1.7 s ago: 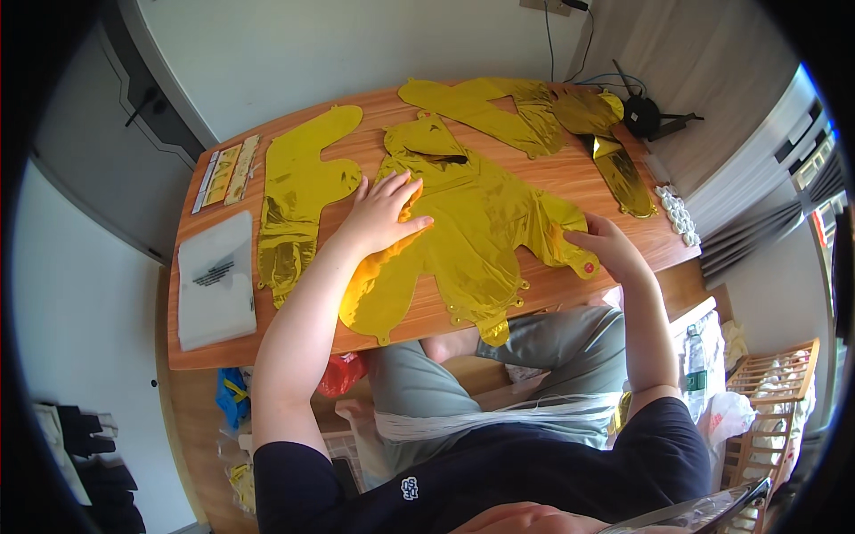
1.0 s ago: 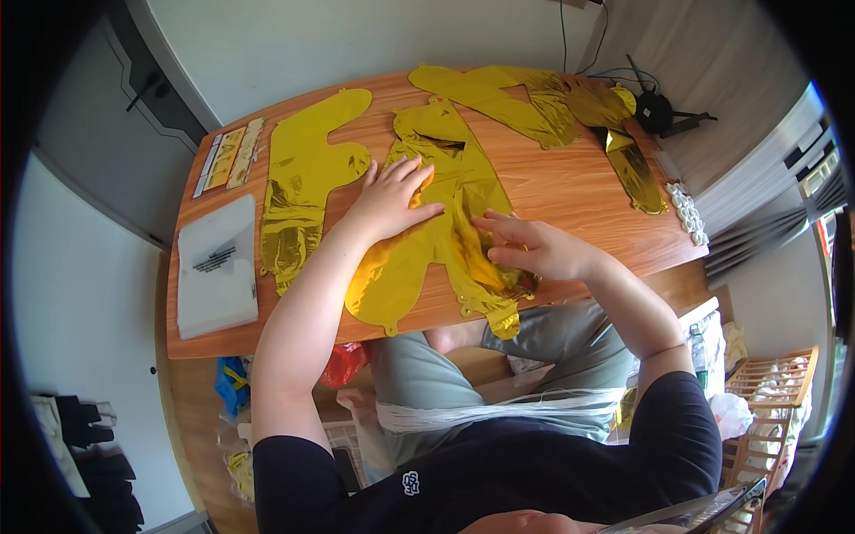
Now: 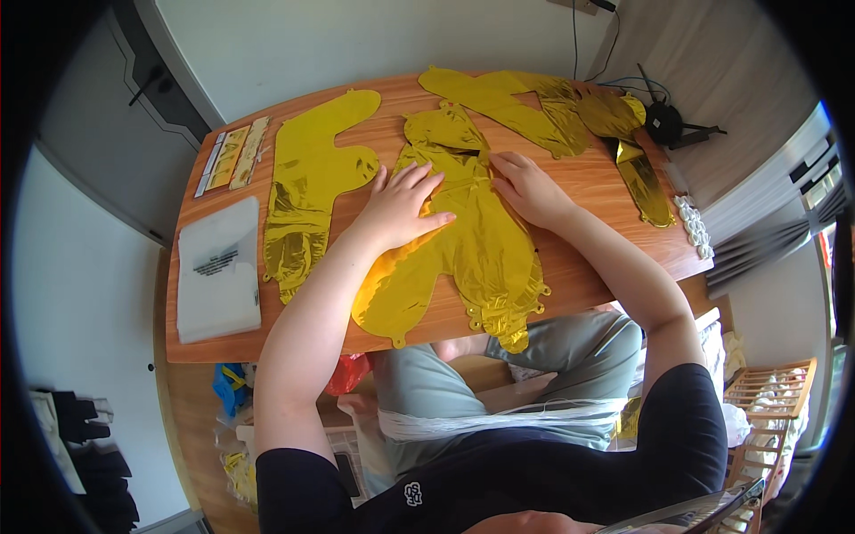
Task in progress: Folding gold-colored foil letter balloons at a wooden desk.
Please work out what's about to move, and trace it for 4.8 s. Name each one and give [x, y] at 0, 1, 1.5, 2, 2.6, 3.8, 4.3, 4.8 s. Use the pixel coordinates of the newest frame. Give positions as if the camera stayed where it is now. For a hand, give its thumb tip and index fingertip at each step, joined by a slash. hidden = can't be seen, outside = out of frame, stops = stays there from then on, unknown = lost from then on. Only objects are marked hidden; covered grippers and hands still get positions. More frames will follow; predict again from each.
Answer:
stack of gold foil letter balloons: [462, 222] [462, 225] [462, 225] [450, 221] [446, 217] [451, 220] stops
right hand: [494, 185]/[492, 158] [475, 200]/[476, 158] [471, 203]/[477, 154] [465, 201]/[473, 154] [460, 201]/[466, 156] [456, 205]/[462, 158] stops

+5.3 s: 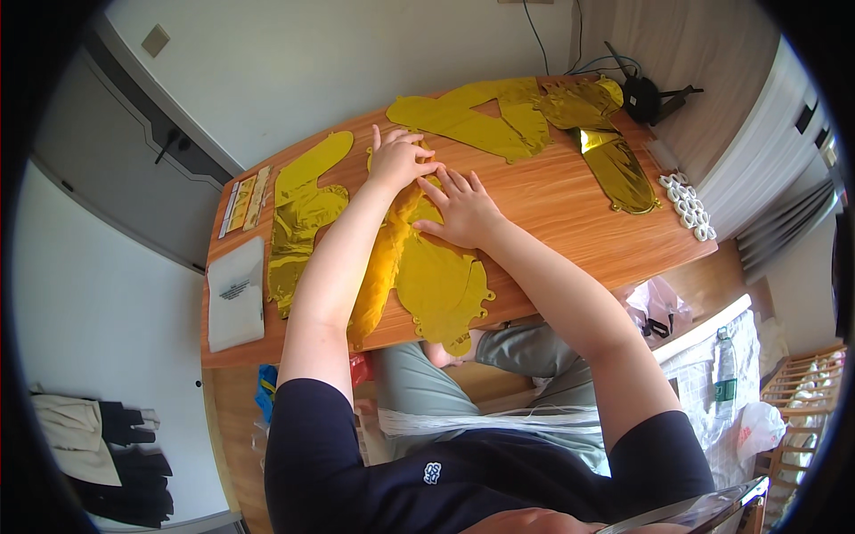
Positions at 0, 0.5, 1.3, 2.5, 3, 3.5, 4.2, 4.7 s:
left hand: [436, 166]/[431, 155] [422, 158]/[427, 154] [468, 309]/[478, 281] [392, 284]/[415, 268] [412, 271]/[420, 272] [429, 285]/[423, 252] [423, 314]/[425, 253] [417, 315]/[428, 233]

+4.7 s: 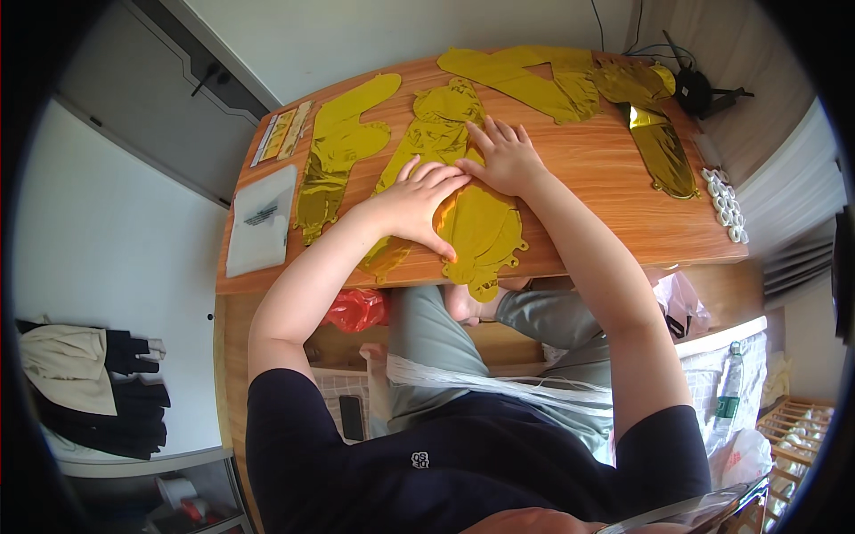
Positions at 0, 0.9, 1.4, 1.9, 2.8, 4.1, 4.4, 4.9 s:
left hand: [445, 257]/[467, 176] [461, 207]/[455, 159] [458, 212]/[463, 157] [457, 218]/[465, 151] [448, 232]/[480, 152] [446, 257]/[461, 199] [433, 234]/[434, 194] [371, 241]/[355, 228]

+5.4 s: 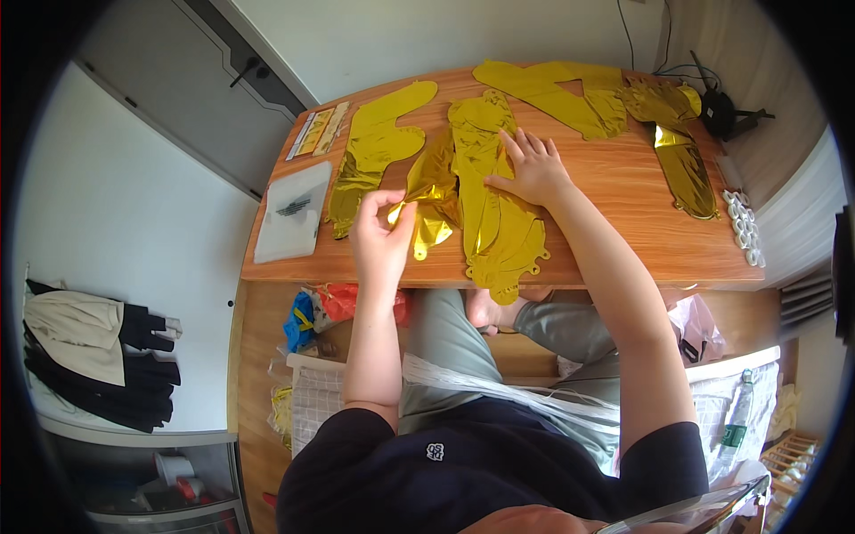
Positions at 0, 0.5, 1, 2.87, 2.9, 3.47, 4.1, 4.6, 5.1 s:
stack of gold foil letter balloons: [481, 194] [500, 195] [500, 193] [503, 196] [503, 197] [497, 201] [499, 188] [496, 189] [502, 184]
left hand: [409, 206]/[398, 194] [476, 155]/[482, 140] [478, 195]/[472, 153] [482, 191]/[491, 159] [482, 192]/[491, 159] [485, 195]/[496, 161] [479, 173]/[494, 152] [462, 164]/[456, 137] [488, 197]/[489, 152]

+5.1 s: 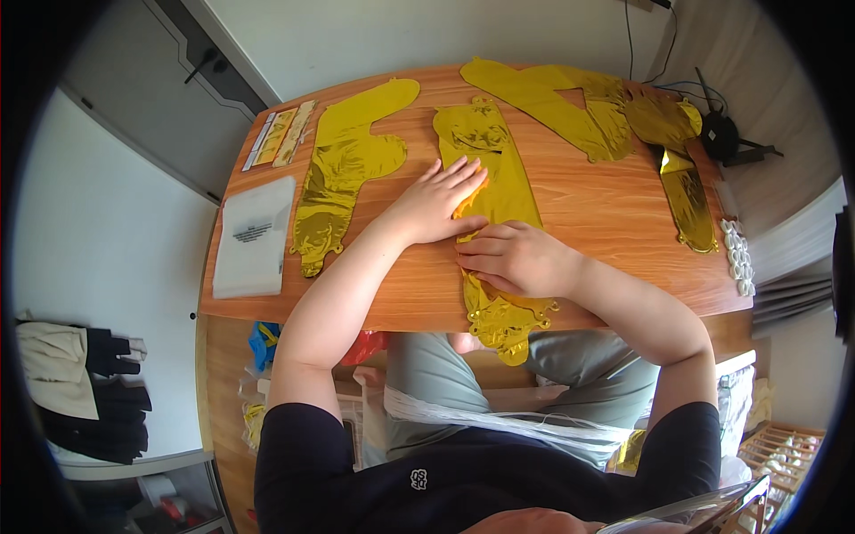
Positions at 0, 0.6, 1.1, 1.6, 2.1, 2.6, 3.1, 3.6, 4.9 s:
left hand: [482, 223]/[482, 169] [488, 228]/[482, 165] [488, 227]/[490, 175] [476, 222]/[495, 176] [486, 225]/[494, 176] [484, 195]/[486, 154] [448, 172]/[443, 149] [434, 153]/[425, 127] [438, 168]/[436, 151]
right hand: [489, 280]/[467, 263] [531, 190]/[527, 185] [526, 193]/[523, 187] [495, 260]/[472, 250] [496, 274]/[469, 263] [494, 279]/[470, 268] [494, 280]/[470, 269] [488, 276]/[470, 267] [480, 278]/[462, 269]

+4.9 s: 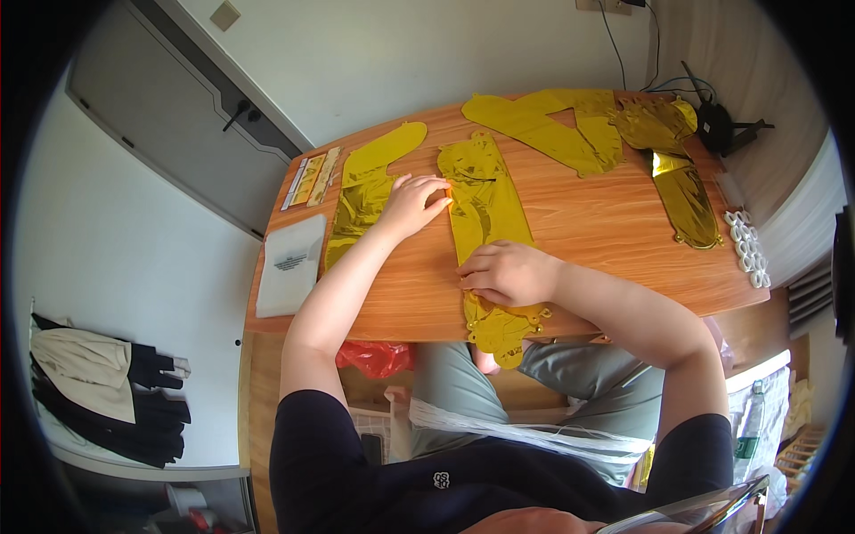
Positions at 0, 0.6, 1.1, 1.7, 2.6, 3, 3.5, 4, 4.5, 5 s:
stack of gold foil letter balloons: [492, 232] [493, 233] [494, 234] [494, 236] [494, 237] [499, 240] [502, 242] stops
left hand: [446, 199]/[444, 184] [446, 200]/[443, 177] [461, 240]/[459, 190] [461, 240]/[461, 187] [499, 250]/[492, 196] [501, 251]/[494, 196] [504, 269]/[503, 209] [507, 272]/[505, 204] [511, 270]/[509, 201] [509, 262]/[509, 203]
right hand: [483, 294]/[466, 286] [484, 296]/[468, 288] [485, 296]/[467, 289] [487, 300]/[465, 287] [503, 225]/[498, 219] [523, 225]/[520, 217] [528, 230]/[522, 219] [538, 242]/[543, 220] [547, 274]/[556, 233] [520, 307]/[508, 290]

